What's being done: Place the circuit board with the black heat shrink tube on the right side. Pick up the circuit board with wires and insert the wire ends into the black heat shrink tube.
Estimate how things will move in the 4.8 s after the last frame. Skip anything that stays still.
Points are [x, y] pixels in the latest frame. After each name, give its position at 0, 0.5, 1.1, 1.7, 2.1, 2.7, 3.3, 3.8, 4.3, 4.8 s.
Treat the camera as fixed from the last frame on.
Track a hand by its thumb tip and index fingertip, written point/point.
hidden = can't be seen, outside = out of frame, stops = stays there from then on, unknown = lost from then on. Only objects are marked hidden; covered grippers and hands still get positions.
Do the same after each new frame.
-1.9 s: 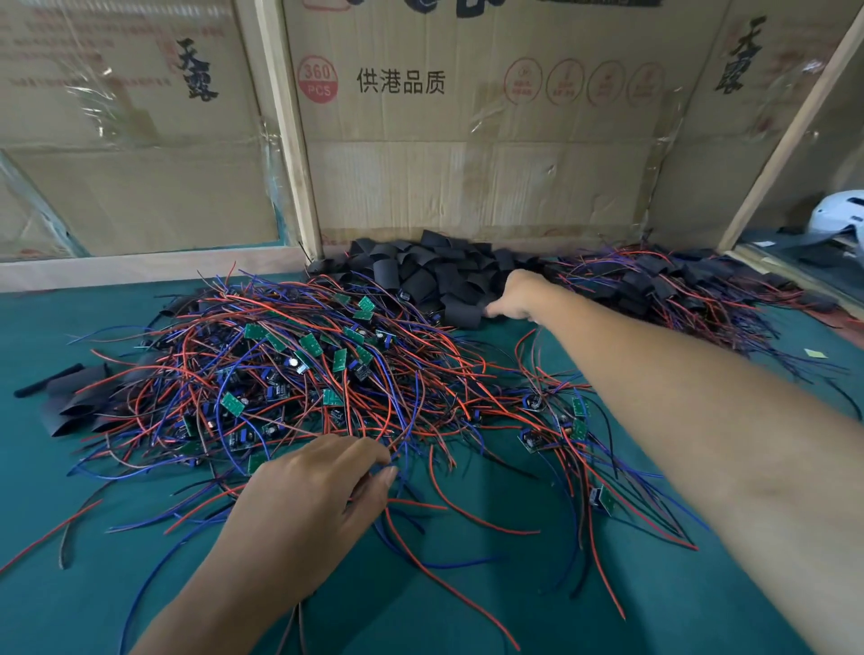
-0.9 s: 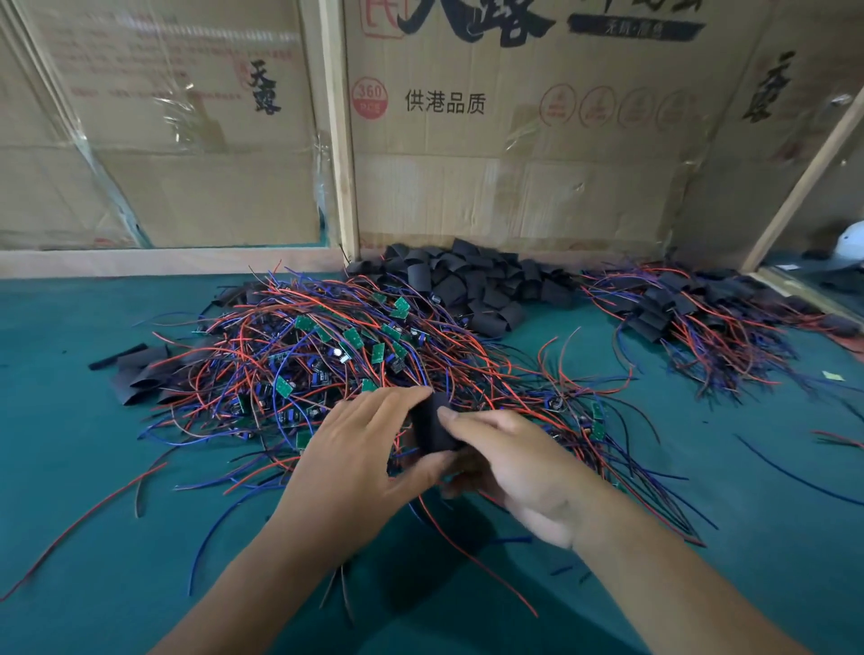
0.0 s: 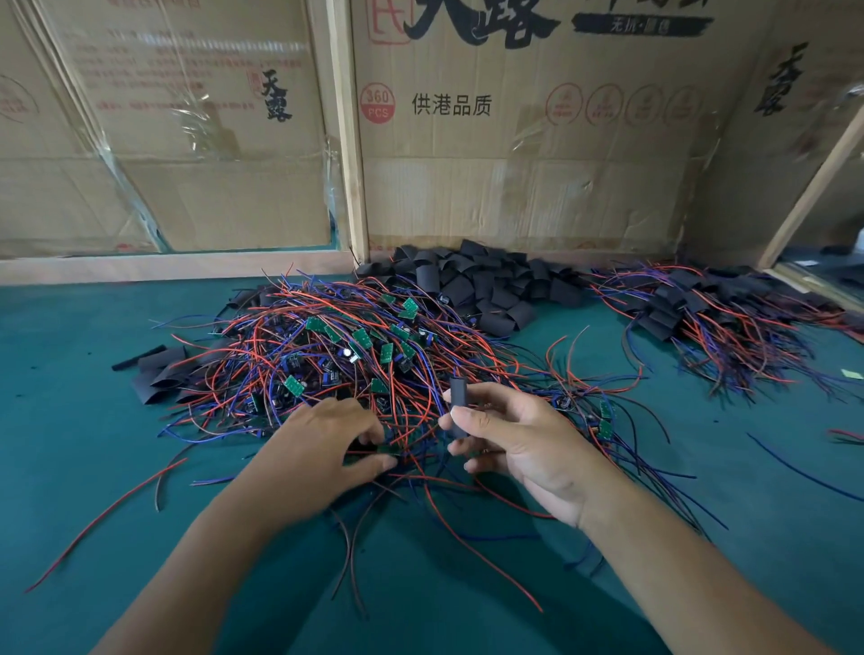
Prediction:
black heat shrink tube: [459, 408] [485, 372] [503, 370] [463, 405] [410, 465] [402, 474] [409, 451] [435, 425] [450, 408] [448, 410]
small circuit board with wires: hidden [352, 393] [347, 359] [280, 331] [246, 320] [256, 325] [316, 343] [389, 381] [418, 392] [425, 400]
left hand: [397, 459]/[380, 450] [367, 392]/[354, 423] [338, 346]/[346, 387] [265, 317]/[306, 337] [228, 311]/[271, 320] [242, 318]/[282, 329] [302, 332]/[341, 347] [401, 400]/[409, 376] [407, 400]/[407, 408] [417, 414]/[415, 408]
right hand: [455, 415]/[445, 400] [475, 387]/[476, 372] [490, 387]/[500, 362] [450, 429]/[455, 397] [398, 493]/[399, 460] [389, 497]/[390, 460] [394, 477]/[402, 440] [417, 450]/[428, 413] [437, 431]/[438, 395] [435, 433]/[433, 395]

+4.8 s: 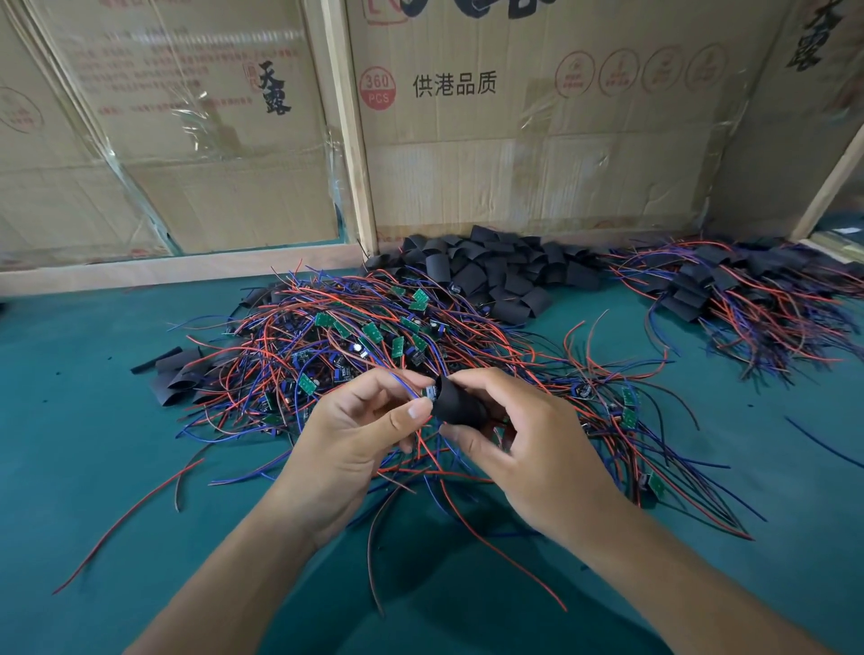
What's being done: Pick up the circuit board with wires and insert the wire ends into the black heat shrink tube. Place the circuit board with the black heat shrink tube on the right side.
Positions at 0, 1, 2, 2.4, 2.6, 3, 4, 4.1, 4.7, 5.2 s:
black heat shrink tube: [460, 404] [460, 408] [464, 415] [568, 318] [635, 256] hidden hidden hidden hidden hidden
small circuit board with wires: [435, 394] [442, 401] [449, 410] [556, 315] [624, 255] hidden hidden hidden hidden hidden
black heat shrink tube: hidden hidden hidden hidden hidden hidden hidden hidden [492, 363] [445, 432]
left hand: [427, 410]/[425, 404] [407, 381]/[408, 395] [426, 391]/[426, 397] [370, 370]/[374, 348] [392, 385]/[408, 379] [450, 453]/[450, 465] [430, 436]/[416, 456] [430, 436]/[412, 456] [453, 445]/[438, 380] [475, 458]/[463, 385]
right hand: [447, 428]/[444, 389] [447, 429]/[444, 385] [457, 429]/[470, 415] [556, 324]/[565, 318] [635, 263]/[650, 253] [718, 250]/[740, 237] [510, 298]/[522, 275] [510, 297]/[522, 277] [494, 361]/[477, 364] [450, 403]/[407, 431]

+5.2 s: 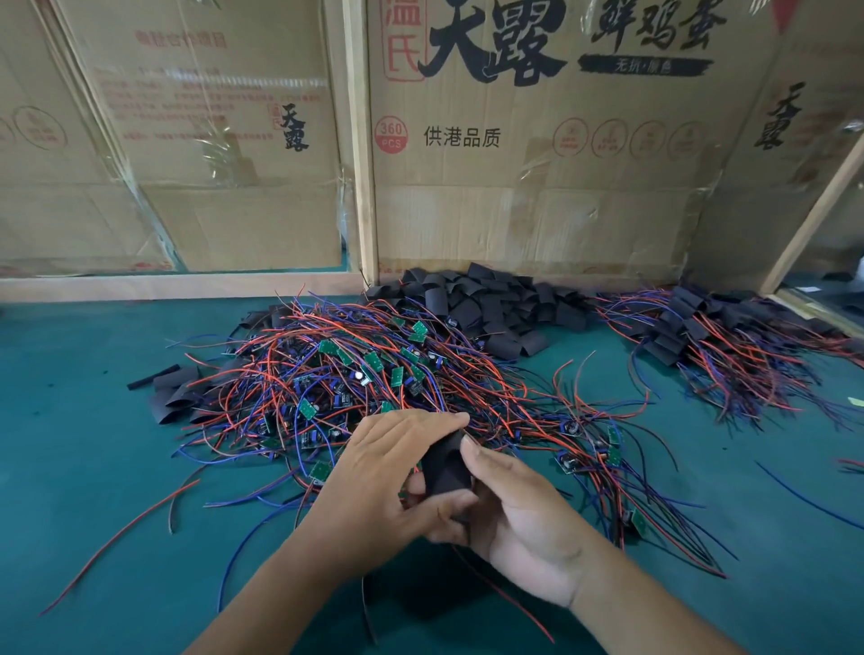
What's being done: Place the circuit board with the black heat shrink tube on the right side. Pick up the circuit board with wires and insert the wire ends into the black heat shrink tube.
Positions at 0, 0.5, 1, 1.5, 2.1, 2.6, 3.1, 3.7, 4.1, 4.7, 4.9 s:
black heat shrink tube: [445, 463] [471, 436] [477, 431] [485, 426] [481, 431] [479, 432] [474, 454] [505, 445] [508, 444] [490, 480] [489, 459]
small circuit board with wires: [320, 473] [320, 472] [320, 471] [356, 415] [331, 371] [366, 388] [417, 415] [442, 427] [456, 437] [458, 472] [446, 457]
left hand: [474, 490]/[464, 418] [389, 424]/[381, 406] [315, 485]/[322, 462] [361, 437]/[360, 410] [339, 374]/[330, 385] [353, 376]/[382, 390] [405, 413]/[431, 409] [437, 467]/[440, 429] [445, 494]/[447, 439] [452, 463]/[453, 490] [442, 459]/[435, 474]
right hand: [452, 435]/[410, 460] [474, 425]/[442, 426] [476, 426]/[453, 419] [483, 419]/[459, 419] [478, 423]/[453, 425] [477, 426]/[451, 426] [473, 441]/[437, 437] [508, 438]/[470, 437] [516, 441]/[476, 438] [499, 492]/[467, 474] [493, 474]/[466, 449]

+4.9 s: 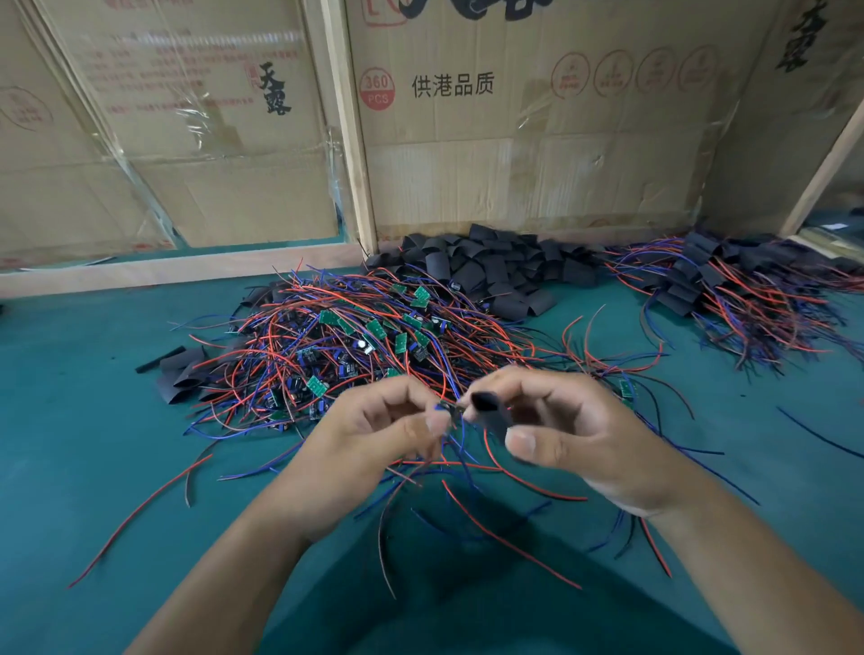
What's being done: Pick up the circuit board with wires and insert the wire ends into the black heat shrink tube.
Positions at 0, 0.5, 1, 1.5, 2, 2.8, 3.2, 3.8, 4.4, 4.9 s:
black heat shrink tube: [493, 415] [489, 402] [427, 481] [422, 481] [415, 493] [432, 463] [441, 466] [433, 451] [460, 463] [482, 497]
small circuit board with wires: [447, 413] [353, 337] [371, 340] [364, 335] [344, 339] [267, 311] [277, 316] [351, 335] [376, 424] hidden
left hand: [444, 417]/[439, 433] [368, 345]/[346, 370] [375, 352]/[370, 373] [360, 344]/[360, 375] [333, 334]/[339, 372] [252, 309]/[268, 341] [268, 313]/[282, 348] [349, 331]/[346, 361] [371, 410]/[359, 435] [476, 443]/[480, 454]
right hand: [497, 428]/[470, 406] [485, 423]/[475, 399] [422, 495]/[407, 473] [427, 485]/[400, 474] [415, 506]/[395, 485] [421, 485]/[426, 456] [424, 485]/[429, 452] [441, 475]/[416, 457] [461, 476]/[455, 475] [476, 510]/[456, 493]

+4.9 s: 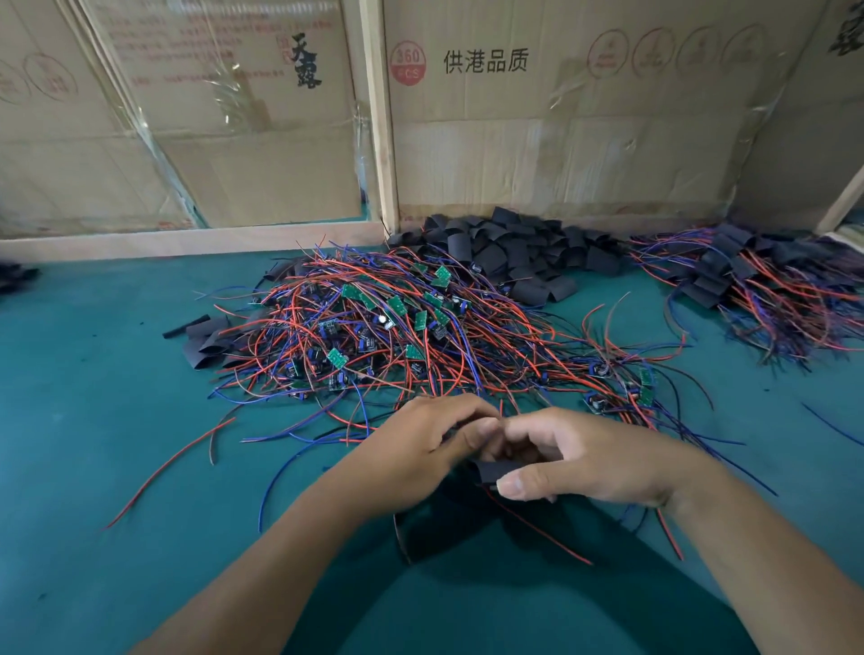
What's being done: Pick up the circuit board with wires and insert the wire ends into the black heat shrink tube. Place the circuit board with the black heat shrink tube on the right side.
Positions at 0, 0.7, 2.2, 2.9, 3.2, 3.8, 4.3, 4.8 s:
black heat shrink tube: [499, 470] [547, 396] [524, 422] [497, 433] [499, 421] [495, 414] [516, 416] [534, 397]
small circuit board with wires: hidden hidden hidden [394, 421] [413, 411] [459, 408] [485, 413] [505, 395]
left hand: [496, 419]/[499, 430] [488, 413]/[494, 429] [489, 418]/[484, 432] [401, 427]/[410, 410] [427, 419]/[427, 405] [471, 415]/[460, 403] [502, 418]/[474, 412] [494, 410]/[481, 422]
right hand: [494, 481]/[473, 466] [554, 415]/[533, 400] [513, 444]/[501, 407] [475, 446]/[477, 414] [482, 434]/[484, 398] [478, 438]/[475, 399] [501, 431]/[486, 400] [526, 411]/[501, 374]

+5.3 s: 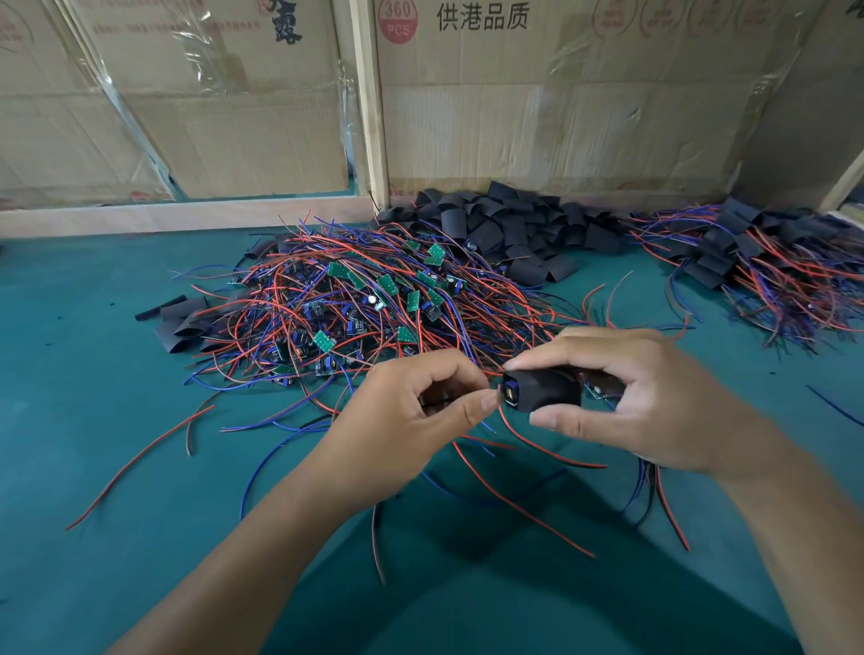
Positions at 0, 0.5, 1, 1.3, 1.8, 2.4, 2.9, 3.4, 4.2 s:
black heat shrink tube: [543, 389] [532, 402] [524, 409] [526, 406] [530, 388] [657, 245] hidden hidden hidden
small circuit board with wires: [513, 390] [514, 402] [512, 409] [514, 406] [516, 387] [646, 242] hidden hidden hidden
black heat shrink tube: [560, 266] [560, 266] [560, 266] [560, 266] [560, 266] [560, 266] [560, 266] [560, 266] [493, 364]
left hand: [498, 393]/[487, 411] [488, 400]/[474, 416] [484, 404]/[468, 422] [484, 401]/[466, 421] [469, 373]/[451, 399] [432, 361]/[421, 341] [417, 352]/[415, 339] [418, 355]/[418, 343] [479, 385]/[453, 336]
right hand: [530, 413]/[511, 370] [517, 419]/[496, 386] [513, 439]/[500, 390] [518, 431]/[504, 392] [522, 396]/[507, 384] [651, 250]/[684, 263] [791, 210]/[788, 209] [570, 240]/[572, 241] [502, 334]/[518, 346]

